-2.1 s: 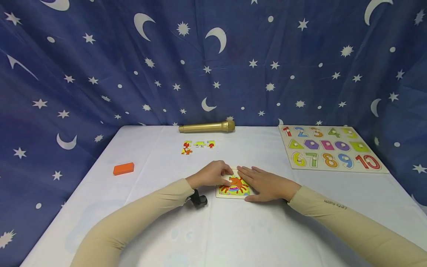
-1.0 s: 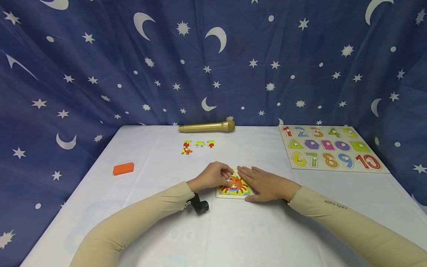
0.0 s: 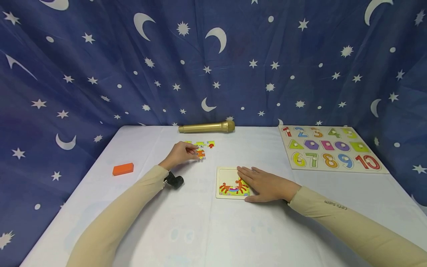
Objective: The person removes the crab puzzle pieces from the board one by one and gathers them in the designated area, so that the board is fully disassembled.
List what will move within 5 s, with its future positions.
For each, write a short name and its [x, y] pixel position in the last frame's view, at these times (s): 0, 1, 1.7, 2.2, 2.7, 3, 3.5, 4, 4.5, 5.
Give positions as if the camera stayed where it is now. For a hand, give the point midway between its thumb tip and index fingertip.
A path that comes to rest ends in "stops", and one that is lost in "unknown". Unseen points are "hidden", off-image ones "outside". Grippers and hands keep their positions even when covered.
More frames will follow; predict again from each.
left hand: [199, 154] [196, 152] [195, 152] [200, 151] [229, 172] [237, 181] stops

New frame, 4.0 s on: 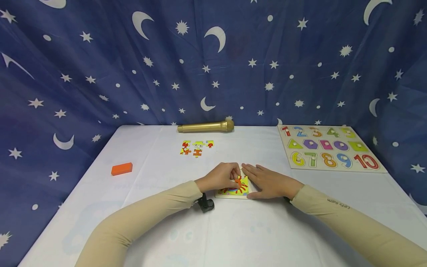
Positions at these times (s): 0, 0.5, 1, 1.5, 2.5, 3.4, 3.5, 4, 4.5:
yellow and orange crab side puzzle piece: [242, 181] [242, 181] [242, 180] [229, 166] [208, 152] stops
left hand: [239, 183] [238, 181] [239, 180] [225, 165] [205, 151] [202, 151] [200, 152] [198, 153] [203, 152]

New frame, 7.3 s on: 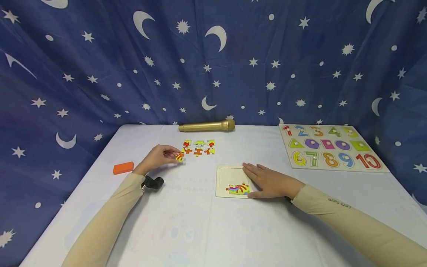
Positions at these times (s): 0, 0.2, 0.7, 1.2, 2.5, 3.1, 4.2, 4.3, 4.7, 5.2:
rainbow striped crab belly puzzle piece: [234, 189] [234, 189] [234, 189] [234, 189] [233, 190] [234, 188] [224, 174] [219, 170] [198, 156] [196, 159]
left hand: [179, 158] [179, 159] [181, 159] [180, 160] [228, 190] [230, 190] [219, 174] [214, 170] [195, 157] [193, 159]

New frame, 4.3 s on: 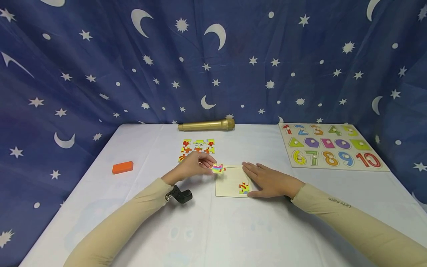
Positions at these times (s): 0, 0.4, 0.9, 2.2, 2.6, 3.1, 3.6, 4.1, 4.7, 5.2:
rainbow striped crab belly puzzle piece: [218, 169] [198, 155] [196, 158] hidden [196, 159] [196, 159] [196, 159] [196, 159] hidden hidden
crab right legs corner puzzle piece: [244, 188] [244, 188] [244, 188] [244, 188] [244, 188] [244, 188] [244, 188] [238, 182] [207, 159] [207, 159]
left hand: [214, 169] [195, 156] [192, 158] [206, 158] [231, 179] [240, 188] [240, 190] [234, 183] [205, 160] [205, 161]

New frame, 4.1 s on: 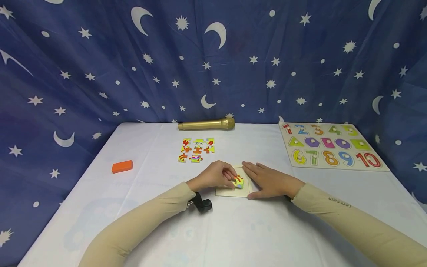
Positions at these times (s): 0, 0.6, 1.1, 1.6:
crab right legs corner puzzle piece: [238, 182] [207, 158] stops
left hand: [234, 182] [206, 160] stops

